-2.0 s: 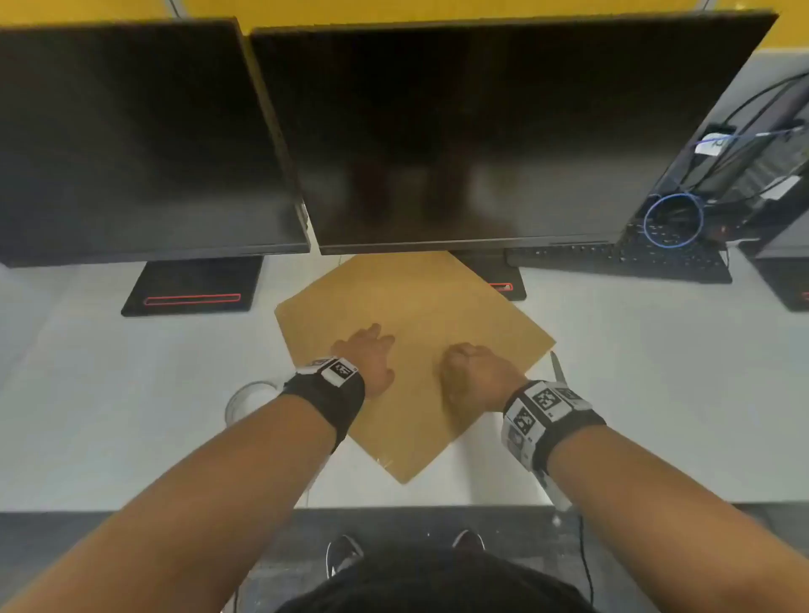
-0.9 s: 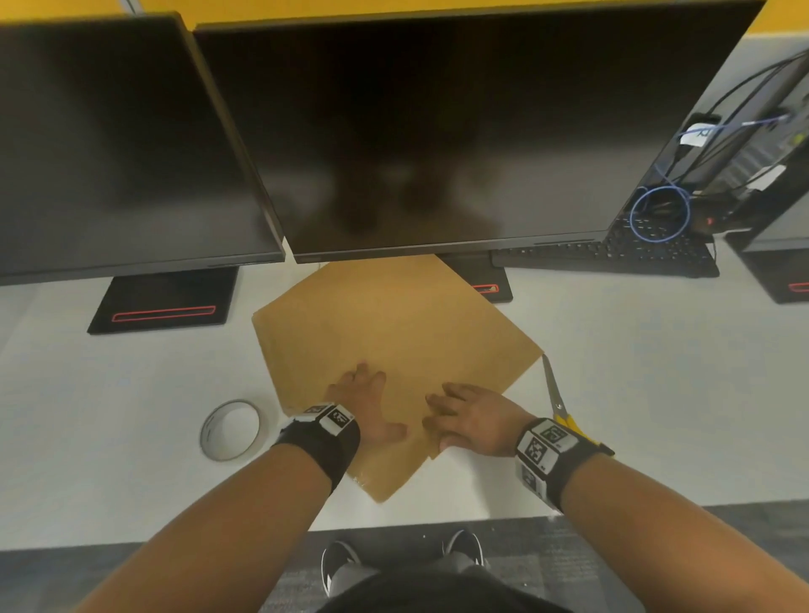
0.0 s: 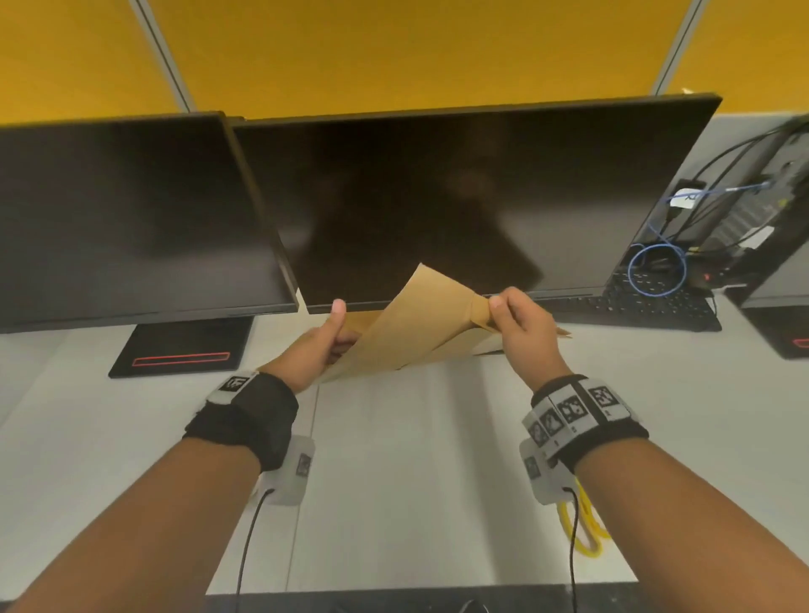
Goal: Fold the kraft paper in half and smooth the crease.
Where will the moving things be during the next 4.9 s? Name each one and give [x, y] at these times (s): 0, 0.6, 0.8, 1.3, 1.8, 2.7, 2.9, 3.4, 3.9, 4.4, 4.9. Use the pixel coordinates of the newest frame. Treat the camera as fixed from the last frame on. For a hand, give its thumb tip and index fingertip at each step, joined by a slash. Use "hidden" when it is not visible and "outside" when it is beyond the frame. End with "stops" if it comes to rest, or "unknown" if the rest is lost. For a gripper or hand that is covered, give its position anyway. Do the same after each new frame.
brown kraft paper envelope: [420, 326] [440, 261] [440, 263] [456, 297] [422, 397] [419, 452] [416, 450] [403, 452] stops
roll of transparent tape: [237, 478] [237, 478] [237, 478] [237, 478] [237, 478] [237, 478] [237, 478] [237, 478] [237, 478] [237, 478] [241, 452]
left hand: [346, 305]/[372, 348] [369, 262]/[361, 253] [379, 239]/[377, 217] [342, 224]/[335, 162] [315, 345]/[298, 352] [346, 426]/[311, 402] [362, 429]/[327, 401] [369, 448]/[352, 417] [398, 467]/[394, 422] [307, 437]/[286, 414] [281, 437]/[259, 405]
right hand: [496, 299]/[497, 323] [553, 262]/[548, 246] [519, 288]/[538, 259] [583, 283]/[585, 268] [517, 338]/[518, 326] [510, 413]/[512, 394] [498, 405]/[506, 382] [438, 426]/[417, 409] [429, 444]/[413, 422] [420, 439]/[412, 418] [415, 436]/[402, 425]

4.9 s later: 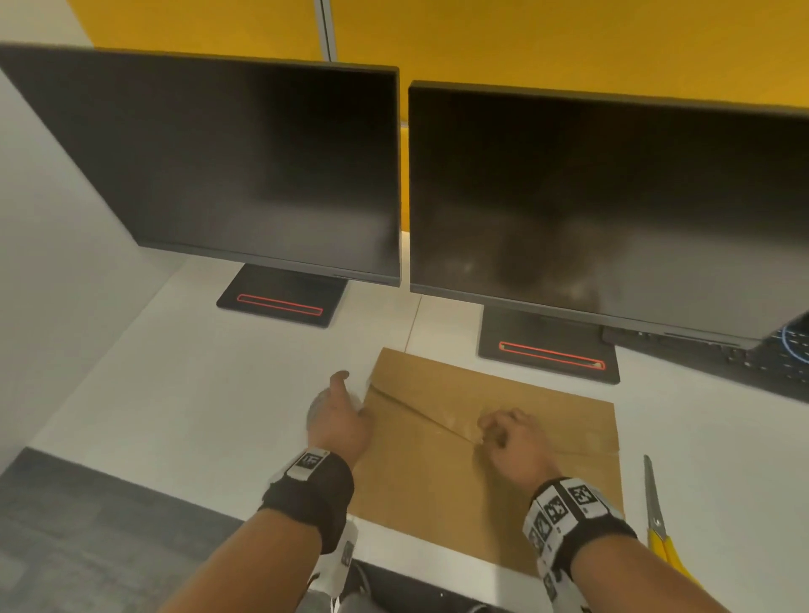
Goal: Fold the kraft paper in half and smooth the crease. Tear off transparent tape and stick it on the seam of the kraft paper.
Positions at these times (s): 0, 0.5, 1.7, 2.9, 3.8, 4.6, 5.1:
roll of transparent tape: [326, 412] [463, 380] [508, 408] [521, 379] [506, 399] [503, 412] [475, 430]
left hand: [362, 407]/[345, 370] [460, 381]/[440, 341] [518, 394]/[477, 406] [523, 387]/[530, 376] [508, 368]/[481, 403] [509, 383]/[490, 408] [501, 413]/[476, 419]
right hand: [491, 443]/[478, 428] [507, 431]/[502, 404] [536, 406]/[542, 396] [546, 378]/[543, 380] [591, 409]/[592, 411] [614, 433]/[619, 434] [622, 439]/[620, 446]

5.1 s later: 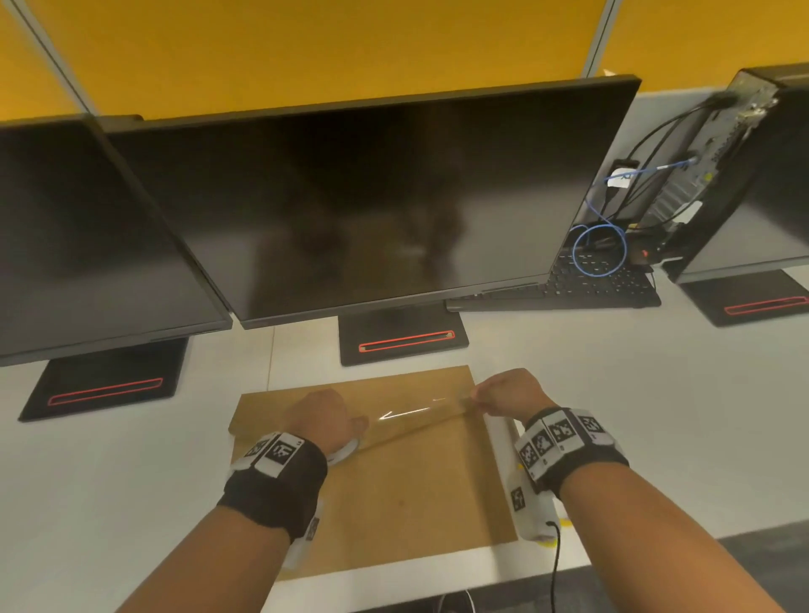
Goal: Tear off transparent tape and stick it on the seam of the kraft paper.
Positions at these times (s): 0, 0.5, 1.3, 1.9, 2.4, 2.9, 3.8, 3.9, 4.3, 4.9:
roll of transparent tape: [339, 445] hidden hidden hidden hidden hidden [334, 459] [326, 465] [319, 473] [320, 472]
left hand: [364, 417]/[338, 433] [372, 430]/[360, 434] [372, 429]/[368, 439] [376, 428]/[376, 435] [377, 430]/[377, 435] [374, 433]/[374, 435] [363, 431]/[339, 446] [354, 437]/[331, 451] [344, 455]/[324, 461] [346, 445]/[322, 468]
right hand: [474, 396]/[476, 402] [476, 409]/[476, 411] [481, 411]/[481, 421] [479, 413]/[483, 419] [482, 409]/[484, 414] [421, 421]/[418, 429] [382, 435]/[409, 430] [383, 435]/[410, 429] [372, 440]/[408, 420] [365, 448]/[380, 448]

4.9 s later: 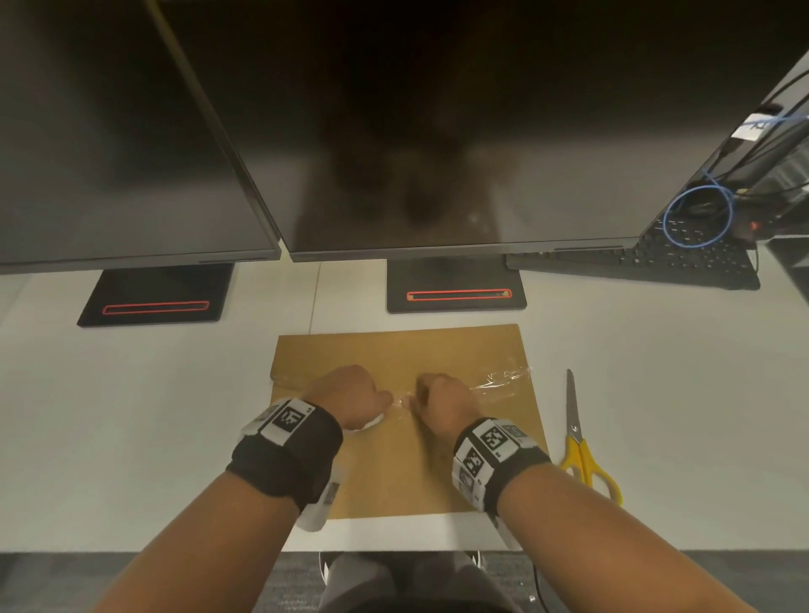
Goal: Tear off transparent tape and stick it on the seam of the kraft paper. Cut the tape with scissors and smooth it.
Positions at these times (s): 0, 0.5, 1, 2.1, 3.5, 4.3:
roll of transparent tape: [363, 417] [363, 377] stops
yellow-handled scissors: [578, 441] [578, 441] [578, 441] [578, 441] [484, 385] [446, 383]
left hand: [389, 394]/[364, 413] [371, 399]/[368, 399] [415, 430]/[419, 393] [423, 425]/[410, 401] [419, 337]/[425, 358] [377, 337]/[391, 350]
right hand: [406, 398]/[421, 401] [405, 399]/[428, 404] [427, 396]/[426, 397] [506, 368]/[508, 375] [439, 354]/[433, 347] [462, 404]/[448, 377]

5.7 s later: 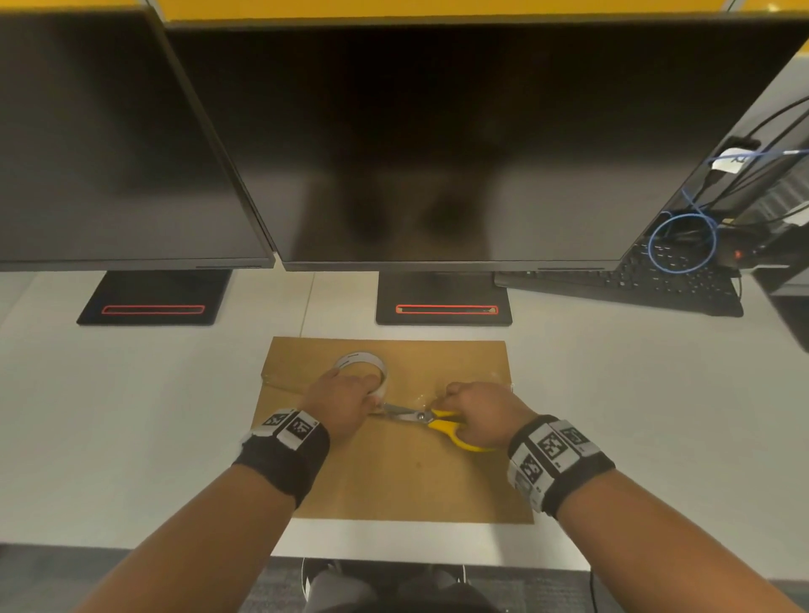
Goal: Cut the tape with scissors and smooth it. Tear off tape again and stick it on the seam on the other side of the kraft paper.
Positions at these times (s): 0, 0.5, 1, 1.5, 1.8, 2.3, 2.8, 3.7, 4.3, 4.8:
roll of transparent tape: [359, 377] [358, 374] [353, 369] [355, 369] [354, 369] [358, 363] [368, 354] [310, 377] [290, 374] [275, 372]
yellow-handled scissors: [432, 418] [429, 418] [496, 386] [509, 395] [532, 416] [546, 426] stops
left hand: [375, 389]/[372, 393] [373, 386]/[373, 385] [372, 379]/[370, 367] [375, 378]/[371, 367] [375, 381]/[371, 369] [378, 375]/[376, 361] [387, 370]/[380, 370] [338, 361]/[308, 380] [324, 373]/[301, 378] [307, 381]/[315, 388]
right hand: [457, 425]/[428, 404] [443, 421]/[427, 407] [508, 415]/[499, 374] [522, 413]/[522, 396] [539, 429]/[545, 405] [533, 421]/[539, 396] [393, 364]/[390, 347] [372, 388]/[373, 400] [378, 403]/[384, 411] [381, 404]/[384, 410]

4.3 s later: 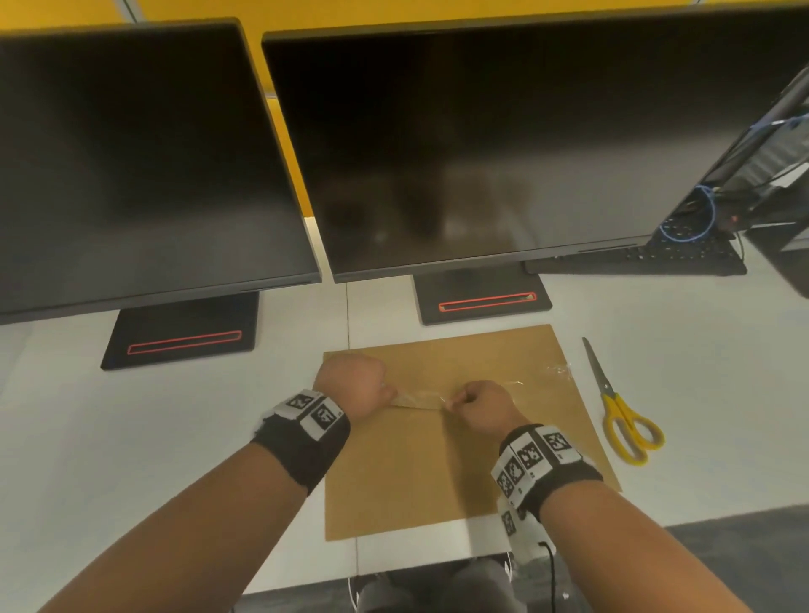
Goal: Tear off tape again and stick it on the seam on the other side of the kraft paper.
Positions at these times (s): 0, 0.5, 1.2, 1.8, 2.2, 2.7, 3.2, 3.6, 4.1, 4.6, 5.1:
roll of transparent tape: [362, 387] [340, 388] [348, 388] [335, 392] [326, 394] [314, 397] hidden hidden hidden [255, 401] hidden
left hand: [396, 381]/[370, 390] [376, 392]/[382, 398] [384, 399]/[391, 398] [395, 381]/[355, 404] [369, 382]/[347, 395] [352, 398]/[357, 403] [365, 384]/[338, 398] [339, 377]/[314, 395] [309, 389]/[300, 406] [314, 387]/[299, 399] [312, 387]/[297, 398]
right hand: [449, 402]/[453, 410] [450, 403]/[456, 409] [464, 403]/[457, 396] [403, 395]/[408, 404] [395, 400]/[408, 404] [385, 408]/[404, 400] [366, 405]/[385, 410] [364, 407]/[386, 405] [355, 399]/[360, 399] [333, 397]/[362, 387] [326, 400]/[361, 383]

